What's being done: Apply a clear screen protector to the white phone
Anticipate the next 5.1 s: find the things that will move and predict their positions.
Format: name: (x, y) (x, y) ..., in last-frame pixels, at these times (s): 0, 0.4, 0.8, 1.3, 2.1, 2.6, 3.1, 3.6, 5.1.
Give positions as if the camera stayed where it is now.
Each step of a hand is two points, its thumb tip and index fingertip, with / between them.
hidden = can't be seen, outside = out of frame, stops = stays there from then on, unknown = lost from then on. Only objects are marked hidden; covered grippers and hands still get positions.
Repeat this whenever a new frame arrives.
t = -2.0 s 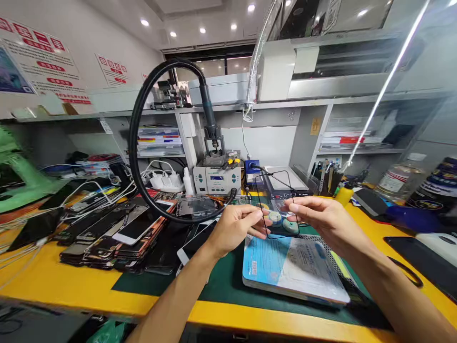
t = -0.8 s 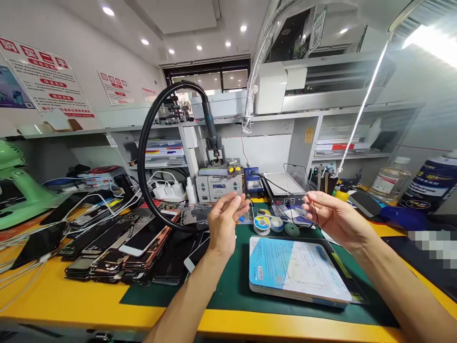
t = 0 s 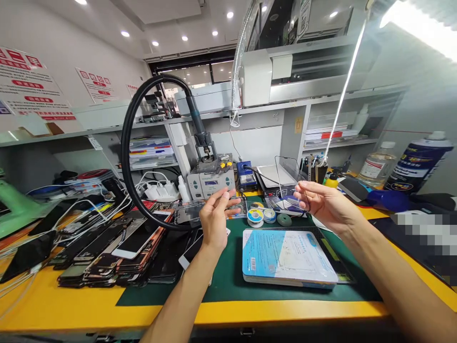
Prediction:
black-bordered glass screen protector: (291, 186) (294, 183) (293, 182) (290, 185) (292, 187) (285, 189) (267, 198) stops
clear screen protector: (230, 189) (248, 191) (264, 210) (271, 231) (256, 217) (246, 207) (259, 199) stops
left hand: (229, 193)/(227, 189) (239, 198)/(236, 194) (251, 214)/(254, 211) (261, 234)/(264, 219) (198, 202)/(188, 203) (244, 197)/(237, 197) (253, 198)/(252, 198) (253, 200)/(253, 199) (260, 203)/(258, 203)
right hand: (299, 186)/(301, 183) (302, 183)/(304, 181) (301, 186)/(303, 180) (299, 188)/(302, 181) (301, 187)/(301, 185) (297, 189)/(295, 187) (282, 202)/(278, 200) (277, 203)/(274, 202) (275, 205)/(274, 203)

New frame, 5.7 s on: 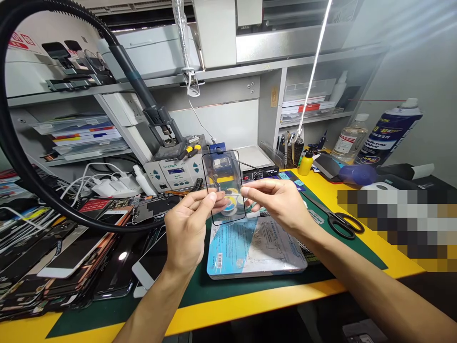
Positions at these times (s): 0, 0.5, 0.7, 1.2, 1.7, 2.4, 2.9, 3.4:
black-bordered glass screen protector: (224, 187) (243, 195) (243, 196) (240, 194) (228, 197) (237, 214) (238, 222) (239, 241)
clear screen protector: (224, 189) (241, 195) (240, 195) (239, 195) (228, 197) (235, 214) (236, 222) (238, 241)
left hand: (218, 192)/(217, 191) (232, 200)/(233, 196) (232, 201)/(231, 196) (230, 200)/(229, 200) (238, 205)/(238, 210) (245, 218)/(242, 231) (249, 228)/(243, 239) (248, 244)/(242, 252)
right hand: (242, 189)/(240, 190) (235, 212)/(225, 201) (237, 207)/(228, 207) (237, 201)/(244, 210) (235, 202)/(231, 206) (243, 193)/(241, 192) (242, 201)/(247, 199) (239, 211)/(250, 206)

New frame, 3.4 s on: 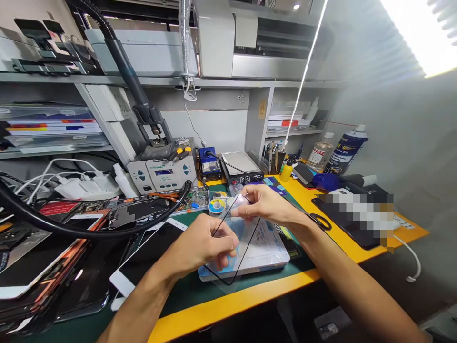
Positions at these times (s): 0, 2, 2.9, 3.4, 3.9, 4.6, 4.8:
clear screen protector: (231, 239) (183, 199) (201, 200) (197, 199) (194, 193) (216, 198) (218, 198)
left hand: (241, 241)/(234, 249) (178, 186)/(182, 184) (203, 206)/(198, 199) (202, 205)/(204, 205) (189, 192)/(183, 188) (219, 196)/(214, 197) (219, 195)/(212, 194)
right hand: (233, 210)/(241, 207) (259, 160)/(263, 158) (244, 198)/(242, 190) (250, 197)/(247, 185) (249, 199)/(244, 180) (242, 197)/(241, 179) (242, 193)/(240, 181)

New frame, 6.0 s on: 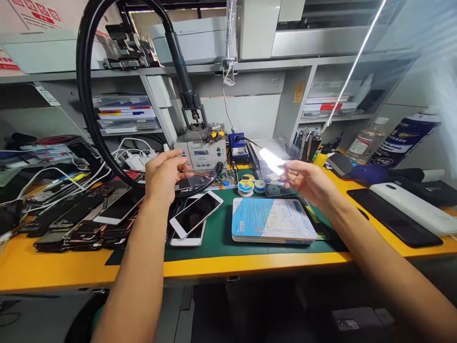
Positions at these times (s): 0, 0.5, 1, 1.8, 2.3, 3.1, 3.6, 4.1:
clear screen protector: (191, 172) (198, 183) (211, 176) (127, 169) (158, 192) (172, 193) (142, 176) (215, 194)
clear plastic film sheet: (273, 162) (272, 164) (277, 179) (204, 187) (193, 156) hidden hidden hidden
left hand: (188, 161)/(185, 154) (196, 173)/(194, 167) (211, 167)/(211, 162) (121, 183)/(120, 182) (131, 200)/(135, 195) (186, 196)/(187, 196) (168, 190)/(170, 190) (220, 192)/(220, 192)
right hand: (285, 166)/(281, 163) (282, 170)/(280, 167) (280, 178)/(275, 177) (216, 177)/(218, 177) (197, 162)/(195, 161) (196, 200)/(210, 205) (232, 185)/(228, 176) (243, 195)/(244, 197)

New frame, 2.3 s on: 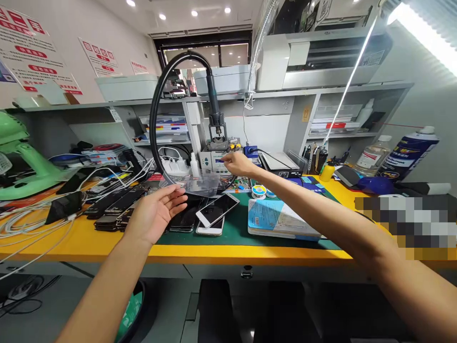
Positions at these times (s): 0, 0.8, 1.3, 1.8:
clear screen protector: (194, 186) (208, 185) (193, 170) (240, 186)
left hand: (177, 190)/(179, 186) (219, 187)/(217, 189) (210, 180)/(208, 182) (244, 184)/(243, 186)
right hand: (221, 167)/(218, 166) (225, 190)/(233, 198) (252, 182)/(247, 176) (262, 187)/(262, 191)

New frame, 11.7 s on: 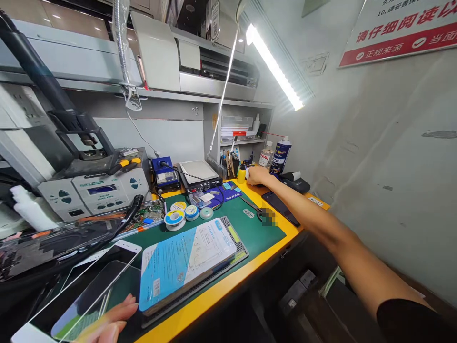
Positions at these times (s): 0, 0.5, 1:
small white wipe: (248, 174) (247, 177) (175, 195)
right hand: (245, 175)/(247, 171) (246, 174)/(248, 175) (179, 189)/(180, 195)

